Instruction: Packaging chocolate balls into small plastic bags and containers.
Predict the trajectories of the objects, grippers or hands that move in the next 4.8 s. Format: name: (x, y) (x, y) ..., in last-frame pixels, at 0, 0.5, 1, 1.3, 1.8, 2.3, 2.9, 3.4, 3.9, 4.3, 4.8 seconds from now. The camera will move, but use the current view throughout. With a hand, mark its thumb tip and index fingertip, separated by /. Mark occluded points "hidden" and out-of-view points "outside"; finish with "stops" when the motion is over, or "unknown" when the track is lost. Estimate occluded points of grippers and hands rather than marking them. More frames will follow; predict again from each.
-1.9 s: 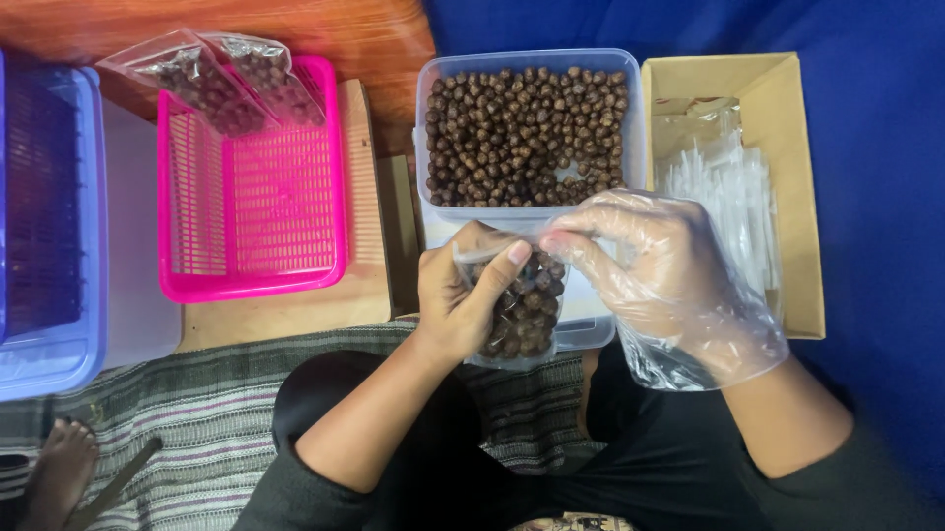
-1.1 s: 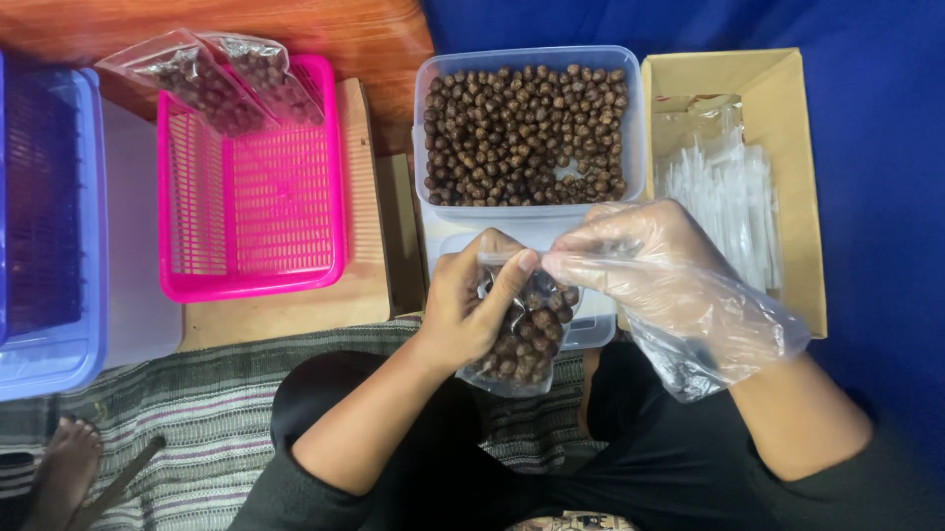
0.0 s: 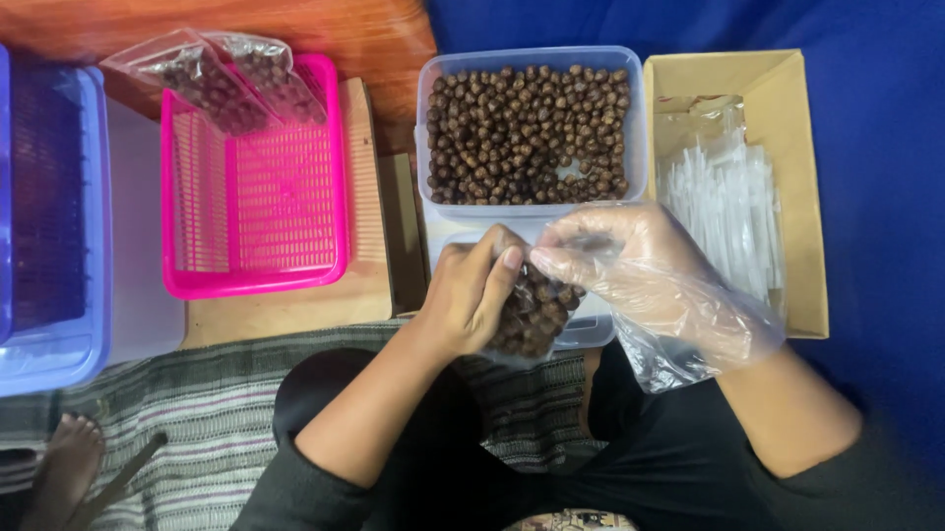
clear zip bag filled with chocolate balls: (529, 307) (521, 305) (511, 293) (505, 284) (507, 229) (507, 204) (479, 200) (506, 224) (506, 212) (421, 196) (224, 127)
left hand: (510, 255)/(525, 266) (500, 246)/(511, 260) (491, 234)/(499, 247) (502, 227)/(505, 239) (527, 237)/(500, 220) (445, 198)/(473, 164) (496, 233)/(428, 158) (519, 260)/(479, 200) (511, 240)/(471, 181) (431, 226)/(386, 178) (225, 133)/(193, 109)
right hand: (538, 263)/(534, 257) (551, 245)/(563, 254) (541, 231)/(553, 248) (533, 225)/(544, 234) (532, 215)/(539, 186) (543, 215)/(508, 192) (531, 200)/(525, 198) (512, 233)/(519, 248) (539, 227)/(533, 214) (505, 273)/(495, 225) (502, 298)/(486, 247)

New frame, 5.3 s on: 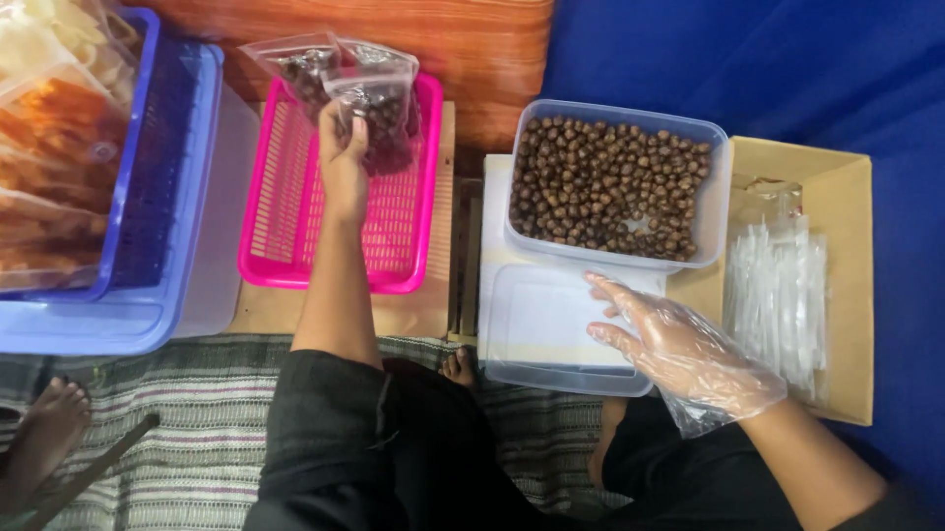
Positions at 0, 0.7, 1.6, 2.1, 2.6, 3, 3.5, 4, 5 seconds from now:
clear zip bag filled with chocolate balls: (376, 118) (391, 134) (305, 113) (312, 107) (310, 102) (304, 102) (299, 106) (305, 115) (303, 101)
left hand: (359, 123)/(348, 104) (396, 148)/(362, 115) (316, 138)/(264, 99) (327, 144)/(265, 101) (364, 134)/(274, 107) (342, 126)/(276, 114) (348, 126)/(262, 106) stops
right hand: (591, 333)/(585, 276) (592, 335)/(584, 282) (597, 347)/(582, 299) (598, 349)/(584, 301) (594, 355)/(582, 308) (601, 354)/(588, 308) (607, 356)/(594, 308) (609, 358)/(598, 309) (614, 359)/(602, 310)

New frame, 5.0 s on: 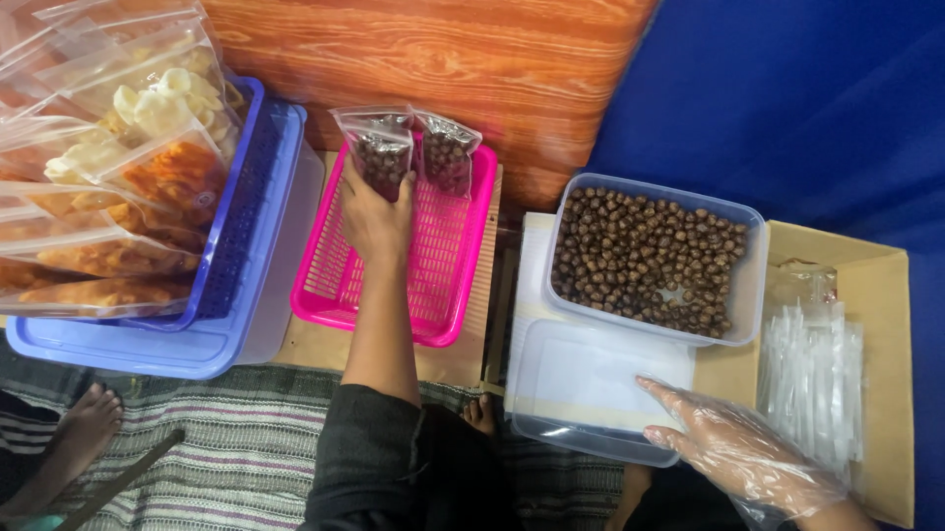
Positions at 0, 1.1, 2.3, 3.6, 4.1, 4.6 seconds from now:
left hand: (410, 176)/(347, 158) (479, 212)/(404, 176) (579, 437)/(560, 412) (615, 435)/(608, 420) (618, 428)/(615, 411) (615, 428)/(613, 406)
right hand: (650, 432)/(639, 380) (676, 430)/(665, 371) (740, 452)/(725, 408) (771, 428)/(760, 408) (784, 431)/(775, 402) (768, 416)/(757, 423)

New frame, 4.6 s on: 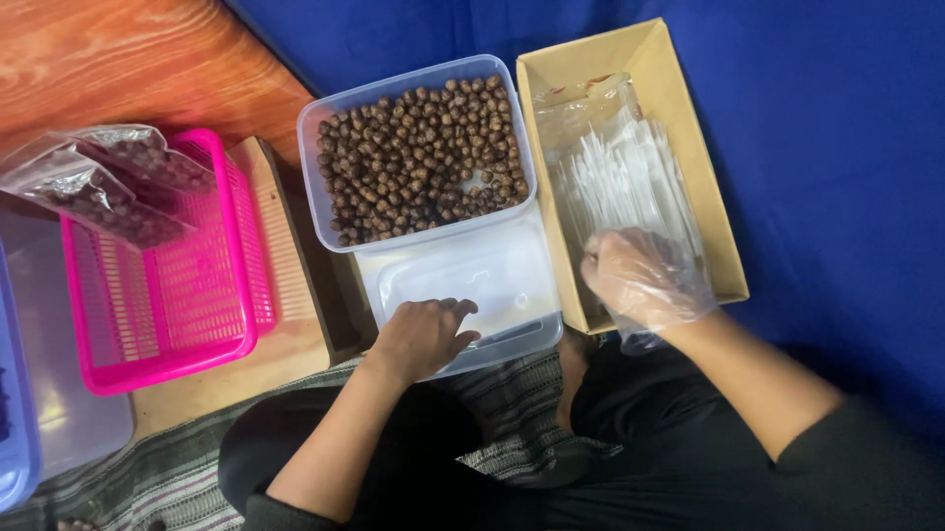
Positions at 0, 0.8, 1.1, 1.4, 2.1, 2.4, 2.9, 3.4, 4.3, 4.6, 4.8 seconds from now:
clear plastic zip bag: hidden (474, 235) (479, 259) (458, 268) (400, 293) (411, 291) (428, 295) (441, 277) (408, 280) (386, 279) (383, 279)
left hand: (471, 335)/(469, 315) (446, 272)/(455, 278) (442, 282)/(448, 298) (443, 289)/(418, 258) (448, 313)/(367, 242) (463, 312)/(393, 250) (466, 338)/(422, 247) (482, 317)/(421, 225) (450, 291)/(389, 234) (435, 285)/(361, 230) (431, 289)/(373, 248)
right hand: (583, 257)/(586, 266) (529, 276)/(519, 265) (524, 242)/(510, 237) (493, 246)/(478, 237) (425, 328)/(413, 247) (426, 339)/(408, 288) (444, 319)/(427, 324) (479, 270)/(458, 289) (435, 248)/(407, 240) (437, 210)/(421, 176) (415, 214)/(404, 164)

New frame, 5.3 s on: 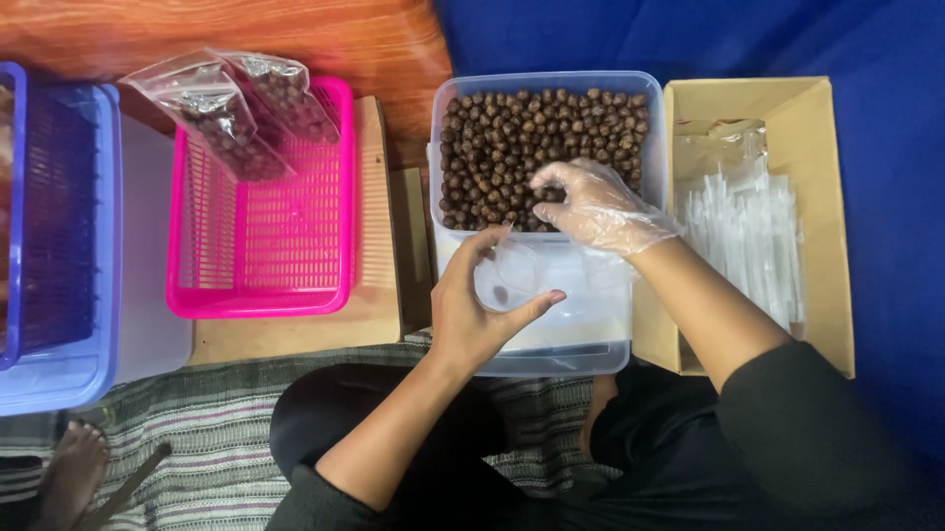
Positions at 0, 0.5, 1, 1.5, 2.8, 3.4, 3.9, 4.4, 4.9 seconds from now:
clear plastic zip bag: (508, 274) (513, 271) (520, 255) (518, 249) (503, 264) (493, 273) (493, 271) (503, 257) (506, 255)
left hand: (558, 300)/(506, 230) (562, 292)/(515, 229) (570, 275)/(521, 214) (567, 259)/(512, 208) (548, 285)/(500, 215) (541, 296)/(485, 221) (543, 295)/(479, 218) (551, 277)/(486, 202) (555, 267)/(497, 200)
right hand: (536, 213)/(535, 189) (554, 195)/(541, 182) (582, 157)/(569, 148) (562, 179)/(542, 164) (545, 213)/(554, 183) (531, 220)/(529, 205) (542, 215)/(536, 209) (562, 172)/(552, 153) (525, 231)/(512, 210)

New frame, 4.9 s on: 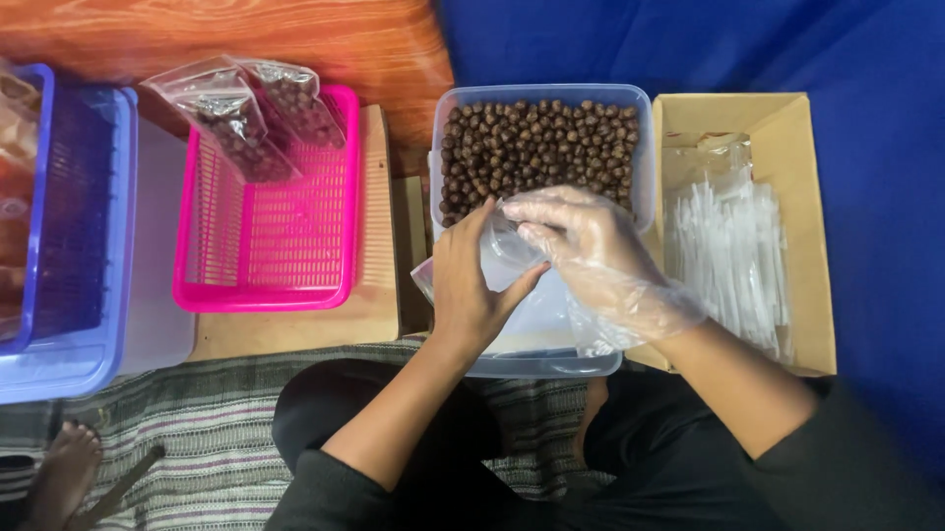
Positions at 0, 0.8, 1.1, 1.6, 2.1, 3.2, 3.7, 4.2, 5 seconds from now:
clear plastic zip bag: (499, 254) (505, 266) (501, 269) (501, 283) (505, 279) (511, 270) (507, 273) stops
left hand: (545, 266)/(491, 201) (553, 283)/(500, 218) (545, 286)/(487, 220) (549, 313)/(496, 241) (551, 307)/(498, 232) (557, 292)/(506, 219) stops
right hand: (517, 229)/(504, 209) (520, 252)/(504, 223) (526, 236)/(516, 213) (527, 218)/(533, 194) (540, 222)/(535, 205) (534, 218)/(512, 201) (515, 255)/(494, 226) (501, 257)/(491, 231) (516, 255)/(496, 234)

